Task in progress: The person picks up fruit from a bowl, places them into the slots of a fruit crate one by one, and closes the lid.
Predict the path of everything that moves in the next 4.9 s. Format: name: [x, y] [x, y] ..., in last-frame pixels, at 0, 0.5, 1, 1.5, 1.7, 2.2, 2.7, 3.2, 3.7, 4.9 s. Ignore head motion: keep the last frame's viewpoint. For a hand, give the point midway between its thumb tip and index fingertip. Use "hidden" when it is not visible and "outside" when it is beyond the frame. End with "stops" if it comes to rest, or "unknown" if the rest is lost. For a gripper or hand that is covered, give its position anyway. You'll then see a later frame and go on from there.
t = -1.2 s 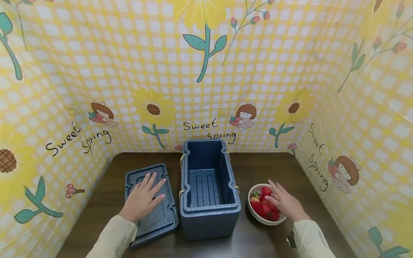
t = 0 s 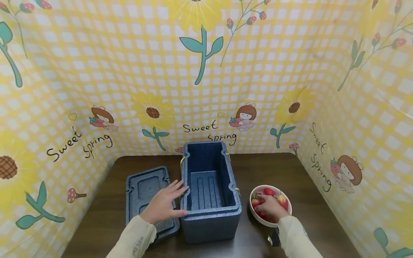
red strawberry with green leaves: [256, 203] [256, 203] [255, 206] [256, 207] [256, 205] [258, 199] [258, 177] [247, 156] [225, 145] [195, 148]
right hand: [247, 202] [247, 204] [246, 207] [245, 205] [246, 203] [249, 194] [251, 172] [239, 152] [218, 141] [189, 147]

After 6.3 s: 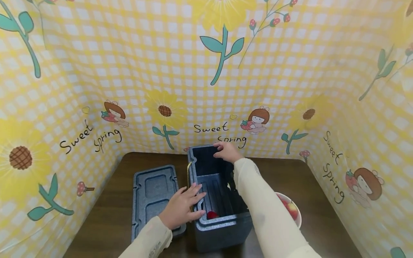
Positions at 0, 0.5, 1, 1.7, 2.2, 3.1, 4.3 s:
right hand: [207, 151] [242, 152] [269, 168] [282, 193] [287, 197] [283, 205] [278, 208]

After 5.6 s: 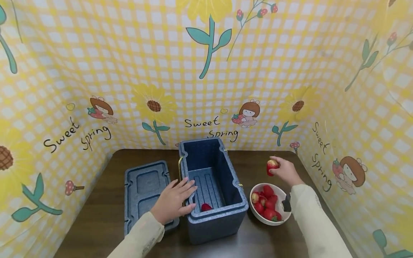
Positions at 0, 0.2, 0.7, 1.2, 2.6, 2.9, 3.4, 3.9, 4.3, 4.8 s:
red strawberry with yellow top: [272, 167] [268, 162] [256, 155] [247, 149] [204, 139] [205, 142] [202, 149] [200, 154] [210, 171] [210, 171]
right hand: [262, 163] [258, 157] [247, 151] [238, 145] [194, 137] [195, 140] [192, 147] [191, 152] [191, 151] [200, 146]

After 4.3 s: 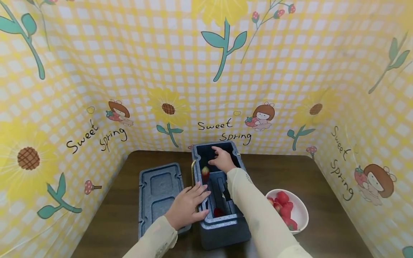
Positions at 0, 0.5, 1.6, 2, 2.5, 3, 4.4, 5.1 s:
right hand: [203, 154] [213, 148] [275, 173] [276, 184] [277, 190] [276, 196] [268, 196] [267, 196]

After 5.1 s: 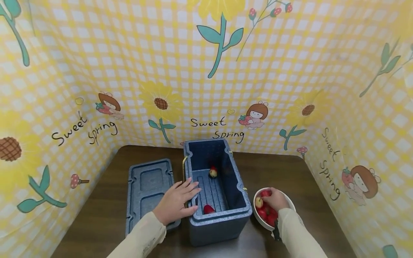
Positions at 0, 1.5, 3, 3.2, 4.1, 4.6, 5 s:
small all-red strawberry: [265, 194] [264, 161] [230, 142] [226, 140] [210, 145] [206, 150] [204, 155]
right hand: [257, 194] [253, 159] [221, 141] [216, 140] [200, 143] [198, 150] [196, 155]

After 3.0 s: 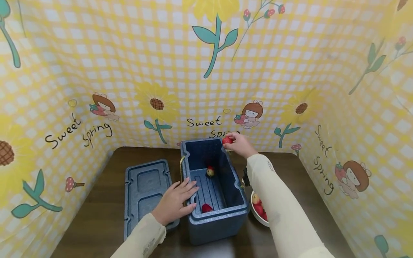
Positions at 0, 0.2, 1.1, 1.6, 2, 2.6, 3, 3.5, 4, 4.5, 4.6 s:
small all-red strawberry: [227, 141] [224, 139] [208, 145] [204, 150] [201, 154] [201, 157] [199, 159] [197, 162] [197, 163] [195, 164] [205, 179]
right hand: [217, 140] [213, 139] [197, 143] [195, 150] [193, 154] [193, 158] [190, 160] [189, 164] [188, 165] [189, 162] [189, 160]

